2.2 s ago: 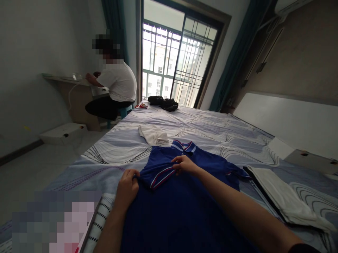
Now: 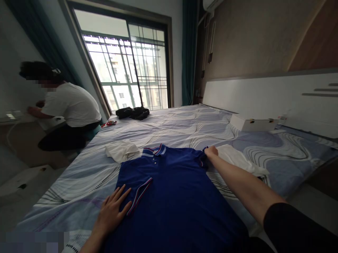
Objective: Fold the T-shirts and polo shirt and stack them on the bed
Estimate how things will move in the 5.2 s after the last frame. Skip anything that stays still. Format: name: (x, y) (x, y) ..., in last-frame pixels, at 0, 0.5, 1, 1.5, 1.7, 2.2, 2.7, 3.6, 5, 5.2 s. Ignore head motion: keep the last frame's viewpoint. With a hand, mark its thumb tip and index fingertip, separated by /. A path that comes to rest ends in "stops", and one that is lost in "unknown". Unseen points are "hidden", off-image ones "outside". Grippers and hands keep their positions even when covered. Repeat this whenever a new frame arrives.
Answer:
blue polo shirt: (169, 200) (167, 207) (162, 212) (158, 210) (161, 210) (164, 205) (163, 201) (162, 206) (166, 207) (166, 208)
left hand: (129, 202)/(130, 189) (129, 202)/(130, 189) (129, 203)/(130, 189) (130, 207)/(131, 192) (137, 209)/(137, 189) (131, 175)/(136, 169) (126, 168)/(124, 166) (138, 192)/(136, 182) stops
right hand: (203, 146)/(205, 148) (181, 178)/(181, 170) (182, 186)/(179, 179) (172, 185)/(168, 175) (173, 184)/(168, 175) (173, 184)/(169, 174) (172, 182)/(169, 172) (172, 178)/(171, 168) (173, 157)/(174, 158) (172, 156)/(172, 151)

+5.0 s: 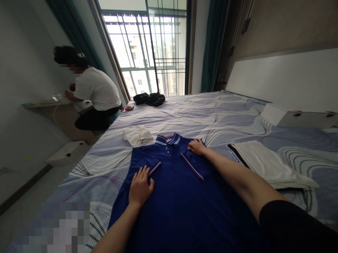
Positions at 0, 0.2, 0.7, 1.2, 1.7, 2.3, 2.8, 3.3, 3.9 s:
blue polo shirt: (177, 197) (176, 197) (175, 196) (174, 196) (177, 198) (178, 200) (172, 190) (173, 184) (173, 178)
left hand: (150, 178)/(150, 168) (150, 178)/(149, 168) (150, 178)/(149, 167) (150, 178)/(149, 167) (151, 178)/(150, 167) (151, 177)/(150, 167) (150, 153)/(148, 151) (157, 146)/(154, 141) (159, 139)/(159, 138)
right hand: (188, 148)/(189, 148) (187, 146)/(187, 141) (192, 166)/(188, 161) (187, 174)/(183, 161) (220, 174)/(212, 162) (215, 159)/(207, 155) (186, 152)/(191, 144) (184, 144)/(189, 137) (174, 139)/(174, 137)

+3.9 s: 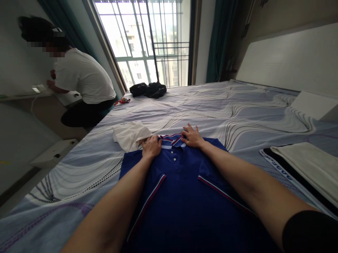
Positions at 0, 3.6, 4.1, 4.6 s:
blue polo shirt: (182, 197) hidden hidden outside

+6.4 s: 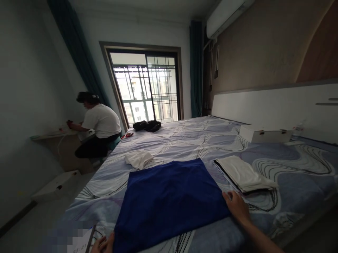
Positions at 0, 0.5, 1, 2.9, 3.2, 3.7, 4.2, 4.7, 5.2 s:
blue polo shirt: (172, 198) (169, 197) (176, 223) (173, 229) (179, 235) (180, 244) (173, 227) (172, 216) (171, 213)
left hand: (114, 226)/(110, 231) (119, 221)/(119, 232) (152, 238)/(152, 219) unknown
right hand: (222, 189)/(225, 191) (218, 189)/(222, 194) (211, 229)/(209, 211) (244, 241)/(255, 232) (258, 250)/(257, 229) outside/(275, 252) (248, 198)/(246, 201) (214, 175)/(216, 181) (210, 175)/(211, 171)

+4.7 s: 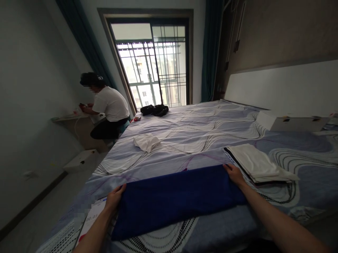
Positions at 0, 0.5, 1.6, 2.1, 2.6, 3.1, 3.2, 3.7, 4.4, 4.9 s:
blue polo shirt: (177, 198) (176, 195) (175, 192) (181, 196) (194, 188) (203, 187) (203, 188) (202, 186) (188, 207) (195, 208)
left hand: (126, 184)/(127, 185) (134, 179)/(127, 177) (132, 245)/(127, 225) outside/(110, 250) unknown
right hand: (223, 165)/(224, 170) (218, 163)/(220, 160) (213, 175)/(213, 166) (127, 234)/(133, 208) (176, 172)/(172, 175) (215, 185)/(216, 184) (213, 183)/(214, 185) (209, 187)/(211, 184) (199, 192)/(199, 187) (213, 194)/(217, 180)

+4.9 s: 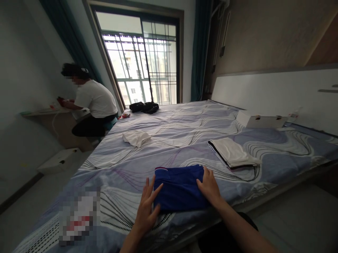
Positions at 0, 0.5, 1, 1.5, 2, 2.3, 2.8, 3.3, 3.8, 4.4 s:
blue polo shirt: (181, 188) (181, 185) (179, 188) (177, 185) (200, 172) (233, 140) (234, 145) (235, 149) stops
left hand: (159, 198)/(163, 182) (173, 178)/(171, 169) (160, 174)/(155, 167) (159, 197)/(158, 191) (182, 163)/(182, 158) (218, 129)/(214, 128) (219, 157)/(220, 148) (217, 162)/(220, 149) (218, 164)/(220, 150) (221, 166)/(225, 152)
right hand: (196, 178)/(200, 166) (175, 181)/(174, 170) (189, 167)/(194, 160) (192, 177)/(197, 176) (221, 173)/(218, 170) (245, 147)/(245, 148) unknown

